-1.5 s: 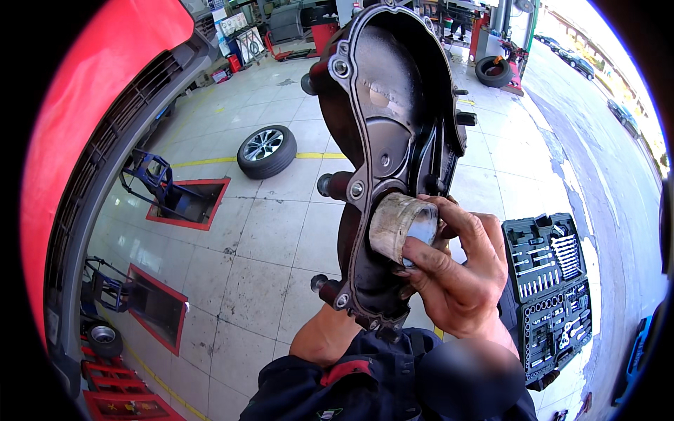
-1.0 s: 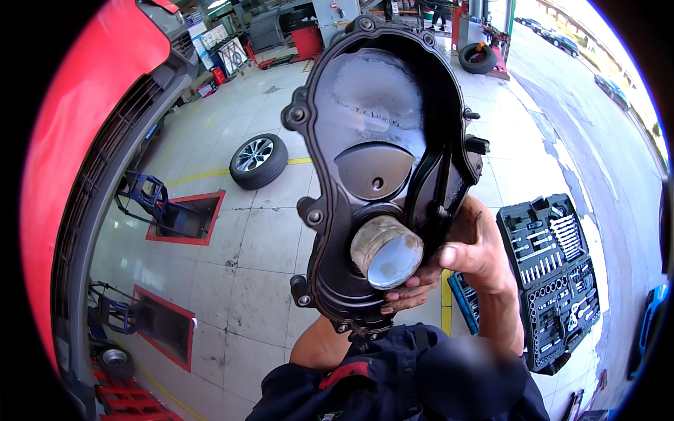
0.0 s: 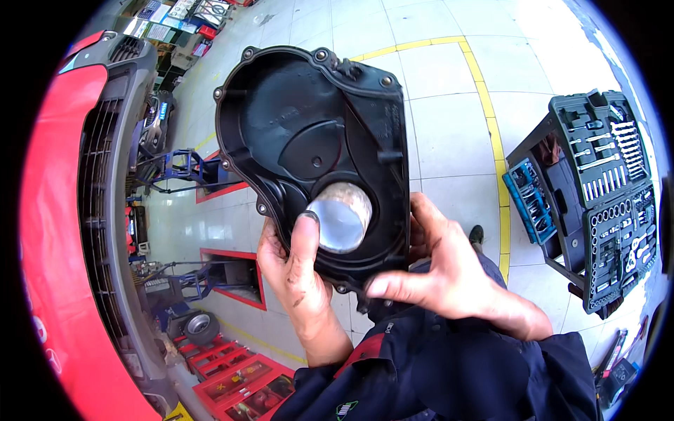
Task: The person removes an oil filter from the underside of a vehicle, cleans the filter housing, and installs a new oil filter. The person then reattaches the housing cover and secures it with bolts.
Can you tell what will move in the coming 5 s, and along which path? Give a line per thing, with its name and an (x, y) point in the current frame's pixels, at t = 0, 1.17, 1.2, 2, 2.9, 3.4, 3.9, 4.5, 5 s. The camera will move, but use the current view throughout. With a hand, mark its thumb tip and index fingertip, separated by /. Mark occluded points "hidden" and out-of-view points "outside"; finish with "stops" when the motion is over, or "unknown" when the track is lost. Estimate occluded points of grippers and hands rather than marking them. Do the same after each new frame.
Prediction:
black plastic engine cover: (321, 174) (292, 205) (291, 206) (297, 197) (313, 186) (328, 179) (342, 189) (345, 195) (334, 184)
white plastic cylindrical cup: (339, 218) (354, 257) (353, 256) (345, 239) (357, 220) (365, 214) (374, 220) (372, 217) (364, 213)
left hand: (302, 219)/(294, 188) (306, 265)/(294, 228) (307, 264)/(294, 227) (309, 238)/(290, 219) (331, 218)/(319, 214) (299, 257)/(301, 217) (331, 287)/(323, 215) (352, 273)/(353, 220) (350, 236)/(342, 217)
right hand: (369, 284)/(383, 202) (371, 284)/(374, 237) (370, 285)/(373, 239) (359, 253)/(368, 231) (373, 226)/(378, 223) (408, 187)/(386, 216) (404, 195)/(386, 224) (401, 187)/(388, 223) (383, 218)/(386, 204)

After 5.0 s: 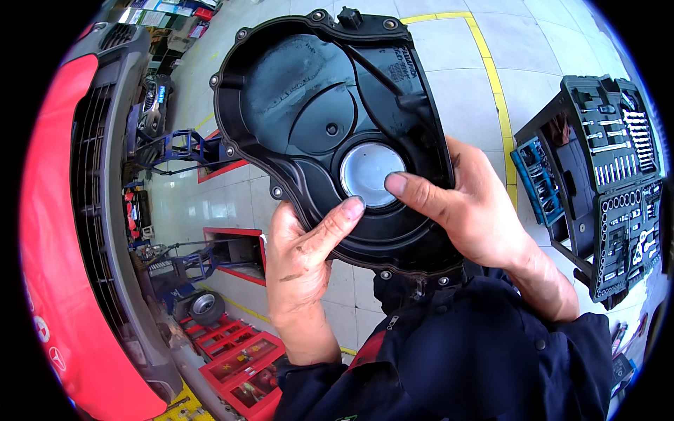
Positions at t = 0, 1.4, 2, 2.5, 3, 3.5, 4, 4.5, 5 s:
black plastic engine cover: (337, 142) (304, 146) (352, 133) (364, 142) (369, 143) (400, 144) (420, 133) (429, 133) (439, 130)
white plastic cylindrical cup: (372, 175) (400, 205) (392, 174) (392, 172) (396, 178) (424, 171) (442, 162) (434, 155) (447, 156)
left hand: (356, 201)/(346, 180) (369, 202)/(337, 180) (357, 180)/(347, 167) (405, 206)/(380, 157) (384, 200)/(377, 160) (385, 186)/(400, 163) (403, 180)/(403, 150) (424, 180)/(420, 148) (454, 187)/(441, 142)
right hand: (394, 180)/(396, 166) (412, 194)/(421, 151) (431, 145)/(410, 173) (427, 145)/(422, 172) (470, 144)/(438, 153) (445, 231)/(438, 128) (457, 216)/(452, 144) (446, 184)/(454, 128) (451, 186)/(458, 118)

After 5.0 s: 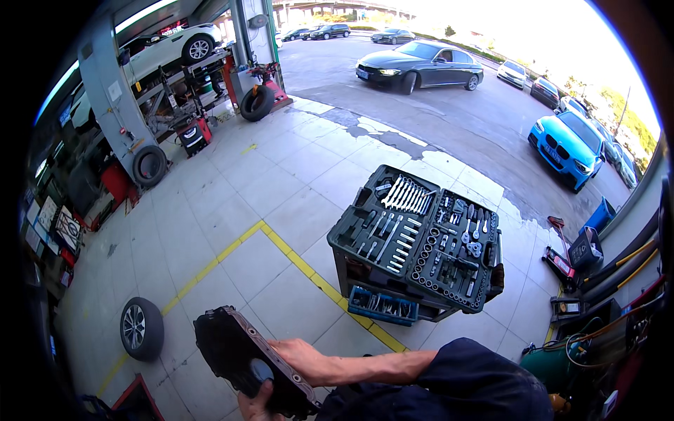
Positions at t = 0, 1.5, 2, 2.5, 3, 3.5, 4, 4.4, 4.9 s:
black plastic engine cover: (249, 361) outside outside hidden hidden hidden hidden hidden hidden
white plastic cylindrical cup: (261, 370) outside outside hidden hidden hidden hidden hidden hidden
left hand: (268, 383)/(256, 365) outside unknown
right hand: (277, 382)/(255, 348) outside outside unknown

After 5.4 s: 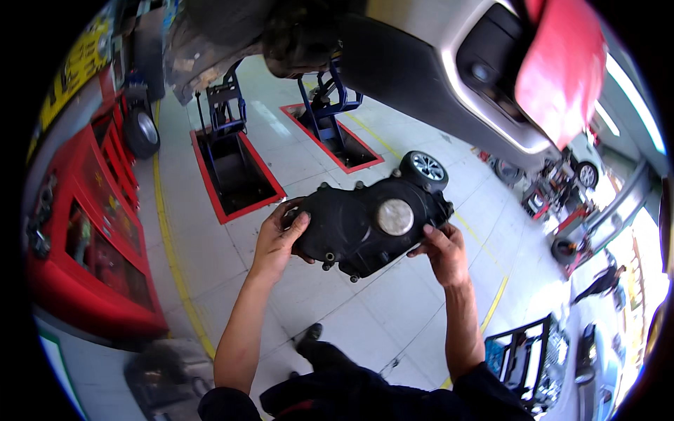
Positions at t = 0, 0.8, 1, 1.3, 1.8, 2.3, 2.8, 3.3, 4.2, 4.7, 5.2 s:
black plastic engine cover: (365, 224) (378, 108) (397, 80) (393, 77) (389, 63) (394, 63) (409, 56) (415, 44) (411, 47) (419, 48) (414, 45)
white plastic cylindrical cup: (395, 217) (391, 122) (401, 91) (397, 84) (406, 62) (411, 65) (427, 62) (430, 49) (425, 50) (434, 53) (429, 49)
left hand: (302, 211)/(304, 200) (370, 108)/(360, 101) (376, 82)/(373, 78) (362, 85)/(356, 77) (372, 76)/(355, 71) (372, 81)/(362, 75) (386, 50)/(379, 46) (389, 32)/(385, 40) (399, 40)/(395, 39) (400, 46)/(386, 38) (399, 41)/(388, 35)
right hand: (429, 223)/(422, 228) (427, 151)/(430, 148) (430, 143)/(433, 143) (424, 140)/(427, 144) (424, 134)/(426, 133) (429, 131)/(437, 125) (439, 114)/(448, 104) (455, 82)/(462, 71) (458, 73)/(457, 61) (459, 77)/(460, 66) (449, 67)/(453, 58)

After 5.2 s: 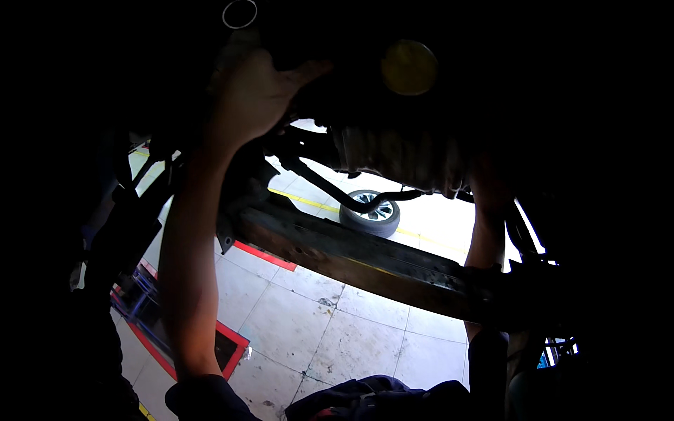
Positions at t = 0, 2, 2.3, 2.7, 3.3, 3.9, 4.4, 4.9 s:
black plastic engine cover: (363, 65) (352, 63) (362, 68) (374, 71) (369, 61) (378, 58) (376, 61) (359, 61)
white plastic cylindrical cup: (409, 67) (392, 62) (402, 62) (409, 73) (397, 65) (405, 62) (403, 64) (393, 64)
left hand: (314, 68)/(280, 64) (320, 64)/(289, 20) (336, 66)/(276, 23) (319, 66)/(291, 13) (325, 83)/(291, 15) (329, 85)/(295, 15) (324, 88)/(295, 19) (307, 95)/(297, 23)
right hand: (472, 108)/(491, 83) (470, 104)/(485, 74) (474, 117)/(495, 91) (463, 131)/(489, 105) (483, 126)/(488, 110) (486, 123)/(497, 111) (467, 120)/(489, 92) (465, 132)/(487, 112)

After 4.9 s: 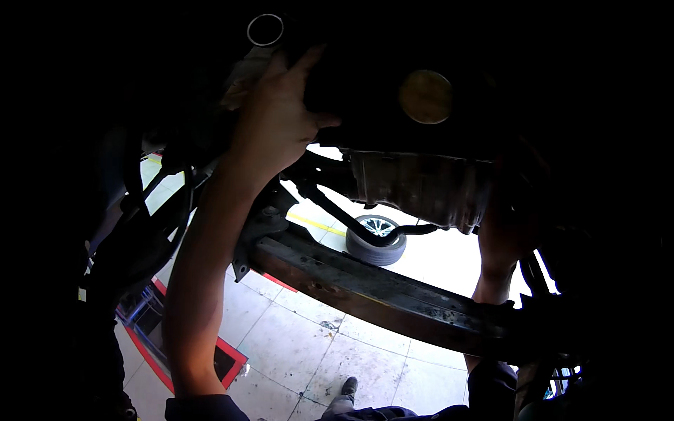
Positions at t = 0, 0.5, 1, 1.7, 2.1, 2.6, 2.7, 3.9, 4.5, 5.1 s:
black plastic engine cover: (388, 89) (398, 87) (402, 86) (401, 94) (403, 86) (388, 82) (395, 87) (399, 81) (425, 83) (399, 86)
left hand: (330, 120)/(324, 44) (363, 106)/(341, 31) (366, 109)/(342, 39) (370, 39)/(337, 18) (381, 24)/(354, 31) (359, 25)/(336, 25) (366, 34)/(344, 23) (385, 54)/(334, 7) (385, 71)/(347, 21) (386, 113)/(342, 30)
right hand: (488, 169)/(512, 149) (367, 160)/(364, 149) (364, 157)/(366, 161) (441, 38)/(447, 34) (426, 32)/(442, 35) (412, 29)/(424, 26) (426, 34)/(435, 35) (526, 118)/(541, 97) (501, 154)/(525, 138) (485, 135)/(491, 134)

